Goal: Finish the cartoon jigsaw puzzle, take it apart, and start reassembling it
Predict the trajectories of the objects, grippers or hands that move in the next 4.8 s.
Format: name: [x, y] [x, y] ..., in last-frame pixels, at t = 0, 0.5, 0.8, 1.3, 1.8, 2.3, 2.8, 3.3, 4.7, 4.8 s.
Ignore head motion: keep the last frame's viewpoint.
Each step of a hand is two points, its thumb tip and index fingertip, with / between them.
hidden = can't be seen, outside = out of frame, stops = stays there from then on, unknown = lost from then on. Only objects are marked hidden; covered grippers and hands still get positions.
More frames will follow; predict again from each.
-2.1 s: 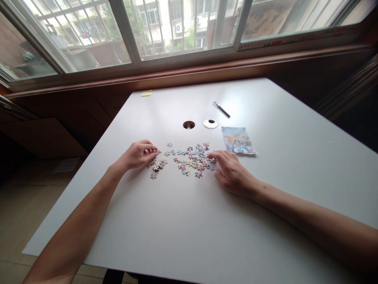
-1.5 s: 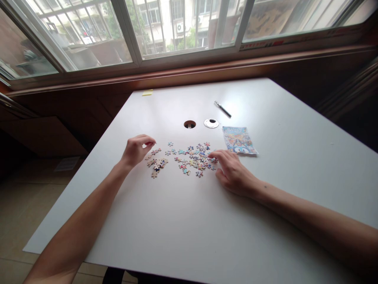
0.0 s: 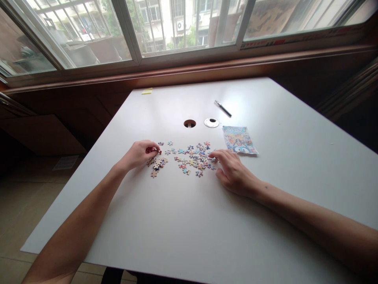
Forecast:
left hand: [158, 152]/[161, 153] [154, 147]/[155, 147] [152, 150]/[152, 150] [149, 153]/[148, 153] [174, 163]/[178, 166] [161, 165]/[163, 163] [164, 160]/[166, 162] [157, 155]/[158, 155] [163, 161]/[162, 165] [164, 161]/[164, 165]

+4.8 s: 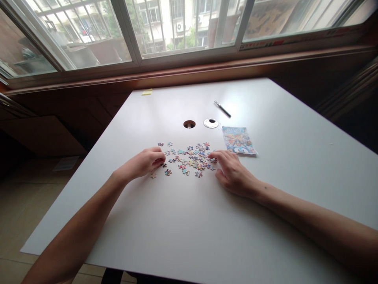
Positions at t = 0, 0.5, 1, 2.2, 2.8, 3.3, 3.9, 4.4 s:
left hand: [164, 162]/[164, 166] [160, 157]/[161, 157] [158, 155]/[159, 153] [146, 153]/[147, 154] [153, 145]/[153, 147] [147, 149]/[145, 152] [168, 156]/[164, 161] [168, 157]/[168, 159]

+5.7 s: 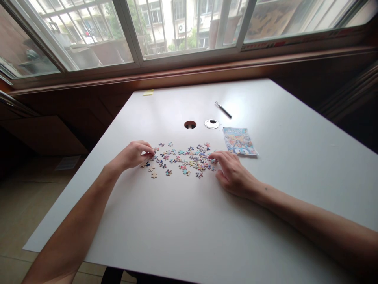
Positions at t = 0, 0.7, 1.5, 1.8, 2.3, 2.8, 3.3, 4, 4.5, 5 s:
navy and orange jigsaw piece: [143, 164] [143, 164] [143, 164] [142, 164] [144, 194] [144, 194] [159, 194] [182, 195] stops
left hand: [155, 156]/[156, 157] [144, 158]/[141, 158] [144, 158]/[141, 156] [144, 167]/[142, 165] [143, 159]/[144, 161] [143, 166]/[130, 168] [141, 217]/[148, 219] [191, 186]/[191, 185] [198, 167]/[199, 166] [195, 169]/[197, 166]
right hand: [223, 171]/[209, 160] [222, 171]/[209, 160] [222, 171]/[209, 160] [222, 171]/[209, 160] [222, 171]/[209, 160] [222, 171]/[208, 160] [222, 171]/[209, 160] [219, 173]/[200, 169] [218, 173]/[201, 166] [218, 173]/[203, 164]

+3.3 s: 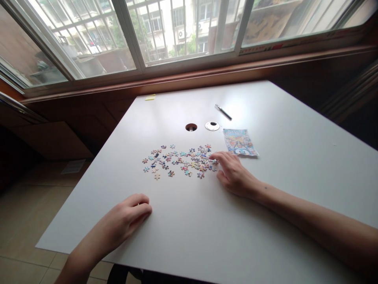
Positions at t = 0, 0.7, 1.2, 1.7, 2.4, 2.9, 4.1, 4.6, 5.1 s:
pile of small jigsaw pieces: [192, 162] [192, 162] [192, 162] [192, 162] [192, 162] [192, 162] [184, 160] [187, 160] [185, 163]
navy and orange jigsaw piece: [163, 195] [184, 195] stops
turquoise jigsaw piece with tan back: [157, 176] hidden hidden hidden [157, 175] [159, 178] hidden [170, 181] [170, 181]
left hand: [145, 216]/[152, 218] [193, 186]/[192, 186] [199, 168]/[200, 167] [197, 169]/[199, 167] [155, 177]/[157, 175] [158, 171]/[154, 173] [167, 177]/[164, 152] [184, 187]/[180, 155] [185, 175]/[176, 149]
right hand: [223, 171]/[210, 161] [220, 174]/[202, 169] [219, 173]/[203, 166] [219, 174]/[204, 165] [220, 173]/[205, 166] [220, 173]/[206, 167] [219, 172]/[208, 164] [214, 173]/[203, 159] [200, 172]/[199, 149]

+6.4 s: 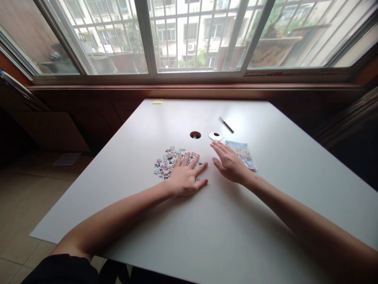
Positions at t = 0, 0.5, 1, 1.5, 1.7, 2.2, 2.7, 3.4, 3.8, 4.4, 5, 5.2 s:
navy and orange jigsaw piece: [176, 190] [172, 189] [172, 189] [172, 189] [172, 189] [172, 189] [171, 189] [194, 197] [214, 169] [213, 164] stops
light blue jigsaw piece: hidden hidden hidden hidden hidden hidden hidden hidden hidden [194, 197] [211, 167] [212, 171]
orange-pink jigsaw piece: [194, 186] [192, 186] [201, 181] [201, 182] [196, 182] [183, 181] stops
blue and lilac jigsaw piece: hidden [194, 174] [201, 172] stops
left hand: [210, 181]/[208, 163] [173, 175]/[174, 155] [169, 166]/[175, 156] [189, 198]/[202, 189] [189, 197]/[198, 196] [160, 164]/[164, 164] [171, 191]/[169, 189] [163, 166]/[168, 166] [168, 179]/[169, 182] [181, 200]/[190, 196] [174, 178]/[181, 176] [176, 181]/[180, 181]
right hand: [214, 158]/[211, 145] [201, 190]/[192, 181] [209, 177]/[202, 174] [213, 176]/[209, 178] [216, 176]/[210, 178] [216, 169]/[217, 170] [220, 166]/[214, 166] [203, 199]/[193, 196] [216, 169]/[214, 170] [198, 196]/[192, 194] [215, 167]/[213, 169] [215, 169]/[213, 171]

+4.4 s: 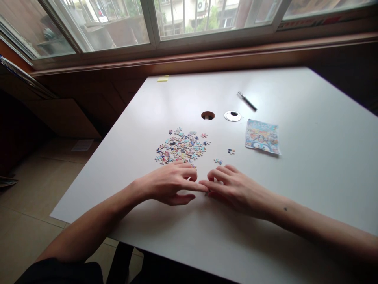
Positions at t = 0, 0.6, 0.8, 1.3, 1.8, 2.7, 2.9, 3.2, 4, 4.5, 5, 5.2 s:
light blue jigsaw piece: [207, 192] [228, 157] [229, 160] [232, 164] [232, 162] [233, 160] [233, 160] [233, 160] [233, 160] hidden hidden hidden
multicoloured jigsaw piece: hidden hidden hidden hidden hidden [220, 188] [235, 174] [241, 173] [236, 168] stops
dark patterned jigsaw piece: hidden hidden hidden hidden hidden hidden hidden hidden [214, 217] [228, 172] [226, 171] hidden
left hand: [192, 194]/[203, 191] [183, 169]/[191, 166] [185, 172]/[190, 171] [184, 169]/[186, 171] [183, 168]/[187, 168] [200, 188]/[205, 186] [176, 160]/[180, 162] [178, 170]/[181, 170] [213, 220]/[212, 223] [171, 168]/[175, 170] [172, 169]/[175, 172] [174, 168]/[174, 174]
right hand: [212, 191]/[205, 188] [233, 156]/[230, 158] [233, 159]/[230, 161] [232, 160]/[230, 160] [225, 173]/[221, 174] [226, 189]/[227, 191] [238, 174]/[238, 176] [242, 170]/[242, 173] [218, 221]/[221, 223] [231, 171]/[228, 172] [229, 169]/[226, 168] [226, 174]/[224, 173]

